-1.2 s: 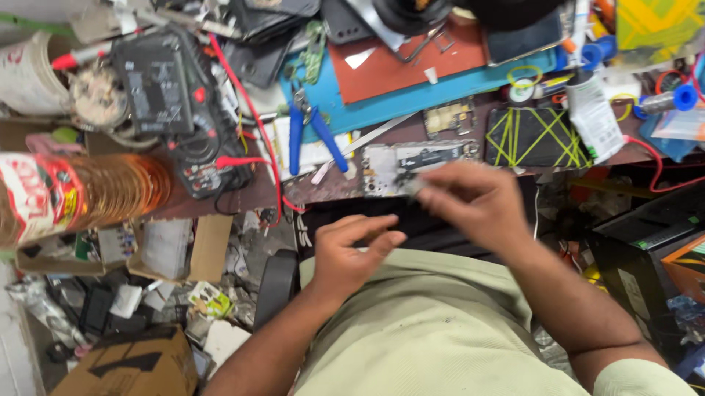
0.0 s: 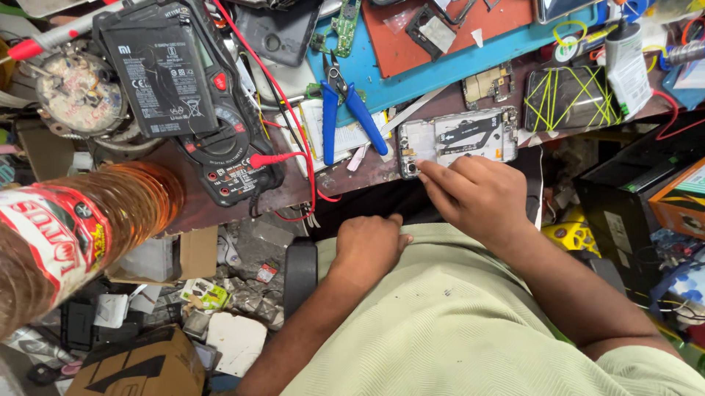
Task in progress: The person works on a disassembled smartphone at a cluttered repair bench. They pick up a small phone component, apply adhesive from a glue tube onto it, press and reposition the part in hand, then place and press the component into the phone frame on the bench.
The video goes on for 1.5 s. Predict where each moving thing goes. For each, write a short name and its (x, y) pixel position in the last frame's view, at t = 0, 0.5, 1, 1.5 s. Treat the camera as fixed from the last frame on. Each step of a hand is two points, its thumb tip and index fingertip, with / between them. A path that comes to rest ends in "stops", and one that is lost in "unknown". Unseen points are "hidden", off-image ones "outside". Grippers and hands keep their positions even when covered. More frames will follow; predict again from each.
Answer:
left hand: (413, 240)/(391, 233) (414, 239)/(395, 231) (424, 239)/(412, 232) (448, 230)/(437, 225)
right hand: (424, 177)/(420, 167) (416, 147)/(414, 131) (426, 139)/(456, 149) (644, 66)/(678, 78)

